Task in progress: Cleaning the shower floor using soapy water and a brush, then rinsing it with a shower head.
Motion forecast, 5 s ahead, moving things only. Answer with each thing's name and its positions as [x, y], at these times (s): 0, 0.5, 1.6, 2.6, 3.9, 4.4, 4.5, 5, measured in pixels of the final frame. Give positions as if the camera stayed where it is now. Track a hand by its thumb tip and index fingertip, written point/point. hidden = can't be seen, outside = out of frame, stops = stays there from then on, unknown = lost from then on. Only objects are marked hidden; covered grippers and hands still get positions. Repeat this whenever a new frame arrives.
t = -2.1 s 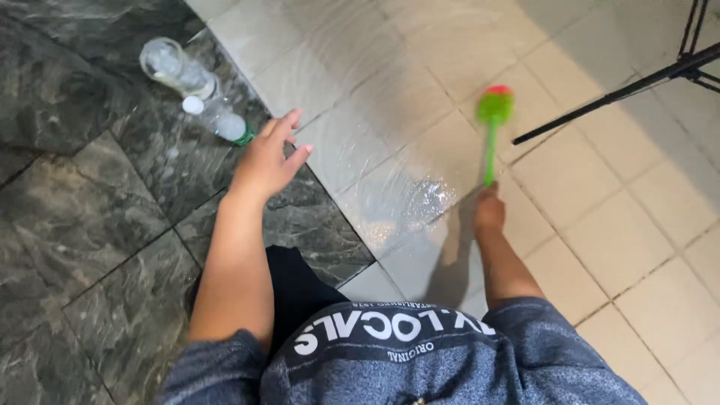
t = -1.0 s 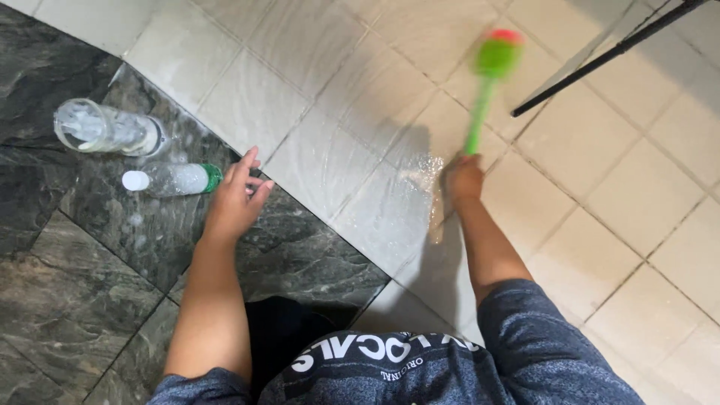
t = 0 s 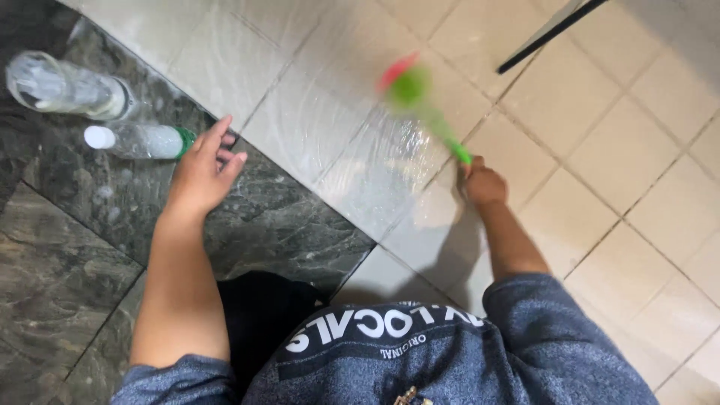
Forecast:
green scrub brush with pink tip: [428, 115] [409, 152] [383, 98] [443, 38] [429, 60] [340, 149] [371, 98] [324, 130]
left hand: [242, 157]/[227, 116] [233, 167]/[215, 126] [224, 160]/[217, 129] [237, 163]/[232, 137] [228, 162]/[220, 133] [204, 191]/[194, 162] [206, 192]/[195, 164] [189, 209]/[182, 189]
right hand: [449, 170]/[456, 168] [451, 201]/[460, 193] [420, 158]/[424, 158] [466, 93]/[475, 95] [432, 129]/[438, 133] [416, 136]/[423, 137] [433, 122]/[441, 122] [388, 108]/[394, 100]

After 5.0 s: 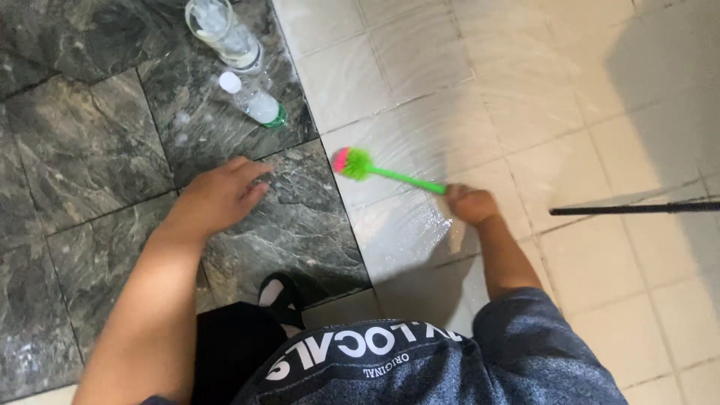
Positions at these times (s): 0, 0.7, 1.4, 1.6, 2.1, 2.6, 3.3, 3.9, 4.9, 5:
green scrub brush with pink tip: [391, 174] [518, 115] [452, 114] [434, 125] [445, 149] [501, 89] [453, 110] [547, 95] [400, 112] [527, 46]
small plastic bottle with white cap and green base: [254, 100] [254, 100] [254, 100] [254, 100] [254, 100] [254, 100] [269, 94] [261, 88] [281, 89] [283, 90]
left hand: [263, 187]/[268, 167] [214, 221]/[215, 197] [275, 109]/[273, 74] [294, 71]/[285, 34] [263, 179]/[254, 151] [238, 109]/[213, 72] [268, 81]/[255, 70] [273, 67]/[260, 55] [279, 65]/[280, 64] [280, 66]/[282, 66]
right hand: [457, 191]/[465, 187] [475, 169]/[482, 171] [492, 150]/[498, 151] [482, 163]/[485, 156] [517, 155]/[521, 158] [486, 159]/[494, 165] [499, 152]/[507, 163] [503, 142]/[502, 153] [483, 120]/[491, 120] [500, 111]/[499, 118]

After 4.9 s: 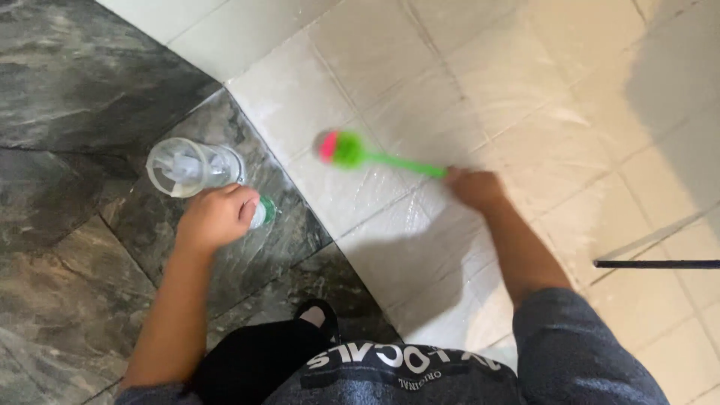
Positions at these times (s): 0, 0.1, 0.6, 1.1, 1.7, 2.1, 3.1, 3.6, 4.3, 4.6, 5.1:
green scrub brush with pink tip: [385, 159] [508, 70] [481, 50] [324, 93] [456, 39] [517, 84] [370, 141] [394, 58] [300, 177] [226, 197] hidden
small plastic bottle with white cap and green base: [258, 210] [260, 209] [257, 209] [259, 207] [260, 207] [258, 209] [224, 198] [209, 194] stops
left hand: [251, 200]/[252, 197] [253, 199]/[255, 196] [253, 197]/[255, 192] [267, 195]/[260, 186] [269, 201]/[260, 192] [265, 200]/[257, 188] [231, 209]/[203, 195] [246, 231]/[191, 183] [191, 353]/[157, 319] [166, 380]/[137, 348] outside
right hand: [477, 154]/[484, 150] [495, 145]/[494, 149] [465, 133]/[470, 133] [411, 131]/[421, 129] [451, 117]/[458, 123] [484, 151]/[486, 160] [450, 163]/[463, 160] [438, 118]/[445, 122] [396, 163]/[408, 158] [317, 182]/[327, 179] [217, 373]/[209, 332]

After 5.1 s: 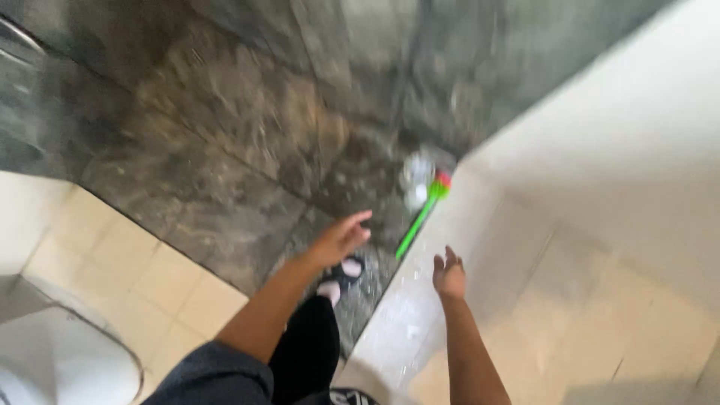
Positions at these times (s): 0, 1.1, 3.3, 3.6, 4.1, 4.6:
chrome handheld shower head: hidden hidden outside [95, 285] outside outside
flexible metal shower hose: hidden outside outside outside [217, 230] [213, 378]
left hand: [366, 235]/[369, 213] outside outside [104, 121]/[143, 56] [215, 201]/[225, 173] [222, 341]/[231, 311]
right hand: [438, 254]/[448, 244] outside outside [90, 183]/[163, 208] outside outside

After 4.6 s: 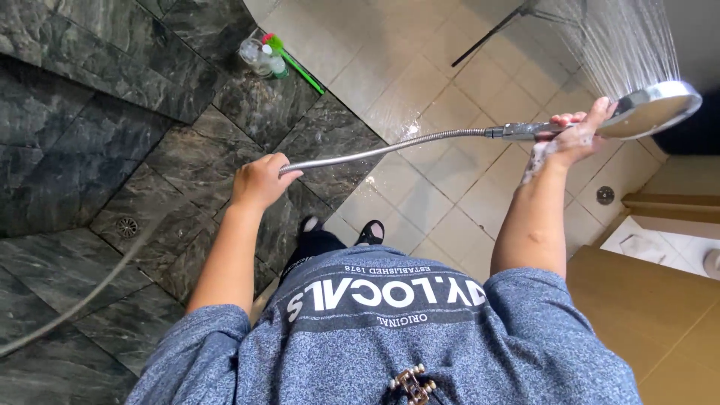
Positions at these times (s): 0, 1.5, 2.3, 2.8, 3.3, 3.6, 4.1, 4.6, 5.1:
chrome handheld shower head: [624, 116] outside outside outside outside [632, 73] [654, 136] [612, 165] [606, 148]
flexible metal shower hose: [309, 164] [336, 48] [298, 60] [304, 56] [303, 41] [303, 63] [359, 127] [384, 209] [363, 231]
left hand: [300, 172]/[283, 167] [340, 50]/[331, 53] [305, 63]/[295, 59] [308, 67]/[294, 71] [304, 57]/[288, 56] [306, 73]/[296, 66] [361, 131]/[346, 124] [381, 217]/[371, 202] [363, 234]/[353, 218]
right hand: [606, 102]/[615, 98] outside outside outside outside [616, 58]/[603, 74] [636, 124]/[626, 132] [589, 157]/[589, 166] [576, 143]/[577, 153]

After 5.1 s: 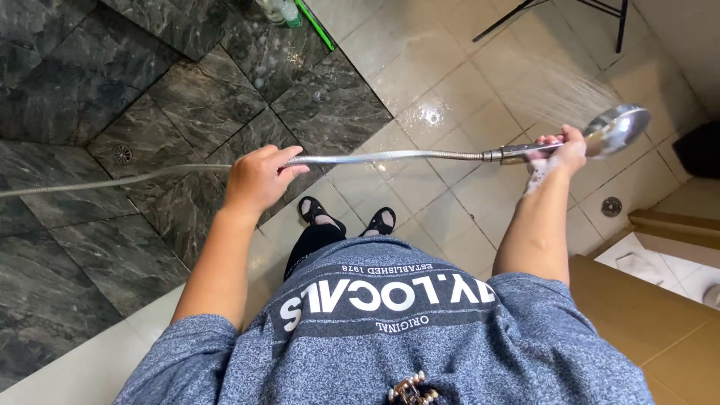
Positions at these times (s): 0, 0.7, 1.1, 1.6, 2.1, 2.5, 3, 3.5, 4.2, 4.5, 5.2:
chrome handheld shower head: [600, 134] [586, 122] [605, 129] [570, 115] [677, 172] [674, 145] [682, 47] [642, 4] outside outside outside
flexible metal shower hose: [302, 161] [295, 152] [304, 146] [292, 147] [352, 143] [346, 118] [329, 20] outside outside outside outside
left hand: [307, 169]/[298, 150] [299, 157]/[289, 138] [314, 155]/[302, 140] [298, 154]/[286, 143] [358, 150]/[345, 137] [352, 127]/[336, 117] [338, 30]/[325, 16] outside outside outside [323, 3]/outside
right hand: [569, 125]/[568, 136] [561, 122]/[559, 130] [578, 122]/[573, 134] [566, 108]/[546, 126] [647, 157]/[639, 169] [643, 132]/[632, 147] [658, 35]/[649, 43] outside outside outside outside

